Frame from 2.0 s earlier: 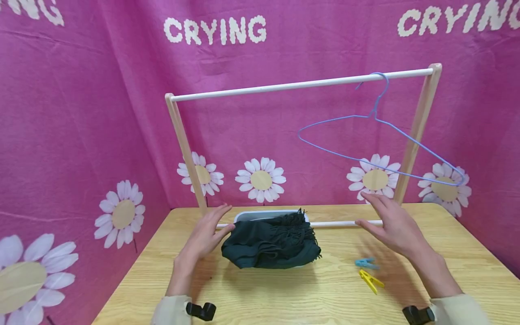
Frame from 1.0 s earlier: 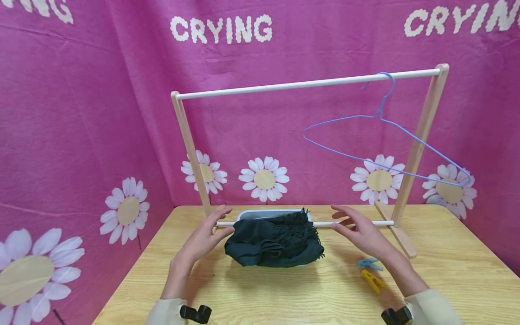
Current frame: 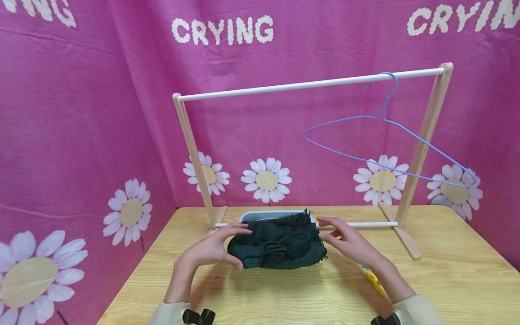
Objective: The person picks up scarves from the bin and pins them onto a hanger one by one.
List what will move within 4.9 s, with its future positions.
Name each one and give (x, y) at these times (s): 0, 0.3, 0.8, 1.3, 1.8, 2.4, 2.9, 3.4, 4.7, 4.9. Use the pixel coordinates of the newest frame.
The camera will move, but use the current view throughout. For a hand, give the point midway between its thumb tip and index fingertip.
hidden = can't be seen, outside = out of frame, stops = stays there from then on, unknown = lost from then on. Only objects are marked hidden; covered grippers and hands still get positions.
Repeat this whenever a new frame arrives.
dark green fringed scarf: (278, 243) (278, 243) (278, 242) (278, 239) (272, 236) (273, 241) (271, 241) (272, 242) (249, 212) (247, 211)
light blue plastic bin: (268, 217) (268, 217) (268, 217) (268, 217) (268, 217) (268, 217) (268, 217) (268, 217) (259, 273) (259, 271)
left hand: (253, 245) (252, 247) (252, 246) (253, 231) (242, 212) (248, 219) (250, 231) (250, 231) (237, 152) (235, 150)
right hand: (319, 225) (316, 227) (315, 228) (315, 229) (316, 228) (315, 228) (315, 229) (312, 235) (295, 243) (294, 244)

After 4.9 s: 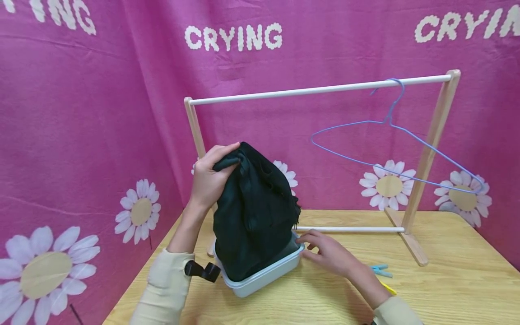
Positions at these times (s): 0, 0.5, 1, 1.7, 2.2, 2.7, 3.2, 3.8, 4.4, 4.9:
dark green fringed scarf: (254, 212) (254, 201) (248, 201) (249, 174) (248, 185) (248, 190) (245, 196) (244, 198) stops
light blue plastic bin: (264, 272) (274, 256) (275, 253) (276, 249) stops
left hand: (244, 152) (239, 145) (238, 139) (236, 105) (236, 117) (234, 123) (233, 130) (231, 132) stops
right hand: (300, 246) (308, 252) (307, 252) (309, 255) (324, 240) (343, 224) (364, 213) (399, 198) (441, 182) (470, 179)

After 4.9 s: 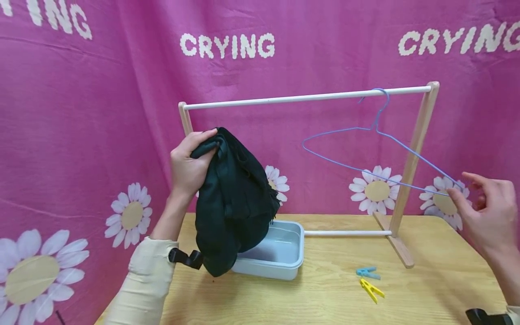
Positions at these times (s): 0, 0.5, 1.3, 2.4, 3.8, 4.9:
dark green fringed scarf: (233, 200) (234, 204) (236, 205) (243, 207) (274, 225) (269, 240)
blue wire hanger: (378, 156) (377, 156) (370, 157) (337, 153) (290, 158) (280, 175)
left hand: (222, 137) (224, 140) (227, 142) (234, 144) (266, 155) (260, 182)
right hand: (450, 183) (451, 188) (443, 187) (433, 176) (381, 196) (375, 201)

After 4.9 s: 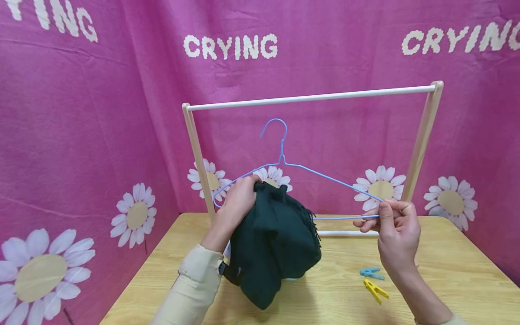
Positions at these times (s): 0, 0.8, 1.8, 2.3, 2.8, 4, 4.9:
dark green fringed scarf: (272, 240) (274, 247) (277, 263) (277, 249) (279, 264) (272, 256) (289, 266)
blue wire hanger: (284, 175) (288, 189) (286, 197) (278, 181) (282, 190) (278, 193) (274, 189)
left hand: (263, 182) (276, 186) (293, 219) (304, 194) (313, 214) (311, 220) (309, 211)
right hand: (379, 201) (381, 203) (382, 206) (374, 205) (379, 205) (353, 214) (345, 240)

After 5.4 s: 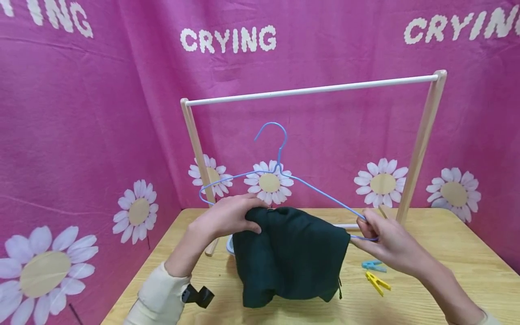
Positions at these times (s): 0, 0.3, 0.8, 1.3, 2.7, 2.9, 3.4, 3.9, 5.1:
dark green fringed scarf: (290, 255) (290, 254) (288, 251) (302, 256) (308, 259) (311, 255) (314, 257) (313, 263) (308, 270)
blue wire hanger: (275, 191) (280, 189) (291, 184) (303, 186) (310, 186) (314, 185) (317, 184) (315, 191) (305, 199)
left hand: (269, 218) (267, 213) (259, 189) (267, 218) (261, 218) (256, 213) (246, 193) (244, 198) (243, 201)
right hand: (358, 238) (362, 230) (383, 220) (393, 214) (407, 210) (414, 211) (421, 209) (424, 210) (401, 212)

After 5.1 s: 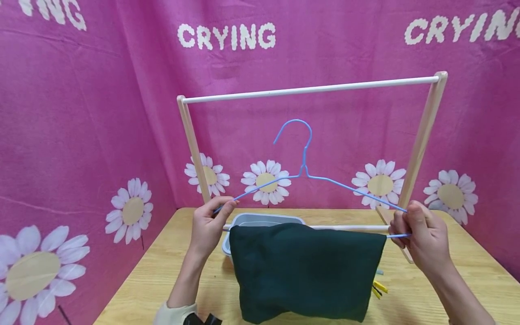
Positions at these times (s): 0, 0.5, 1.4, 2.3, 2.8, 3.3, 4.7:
dark green fringed scarf: (306, 273) (305, 272) (293, 262) (284, 253) stops
blue wire hanger: (303, 200) (303, 201) (291, 193) (280, 185) (279, 184) (279, 185) (284, 189)
left hand: (240, 202) (240, 200) (228, 195) (218, 192) (217, 191) (218, 192) (221, 194)
right hand: (400, 214) (398, 214) (387, 211) (375, 214) (370, 227) (369, 234) (371, 256)

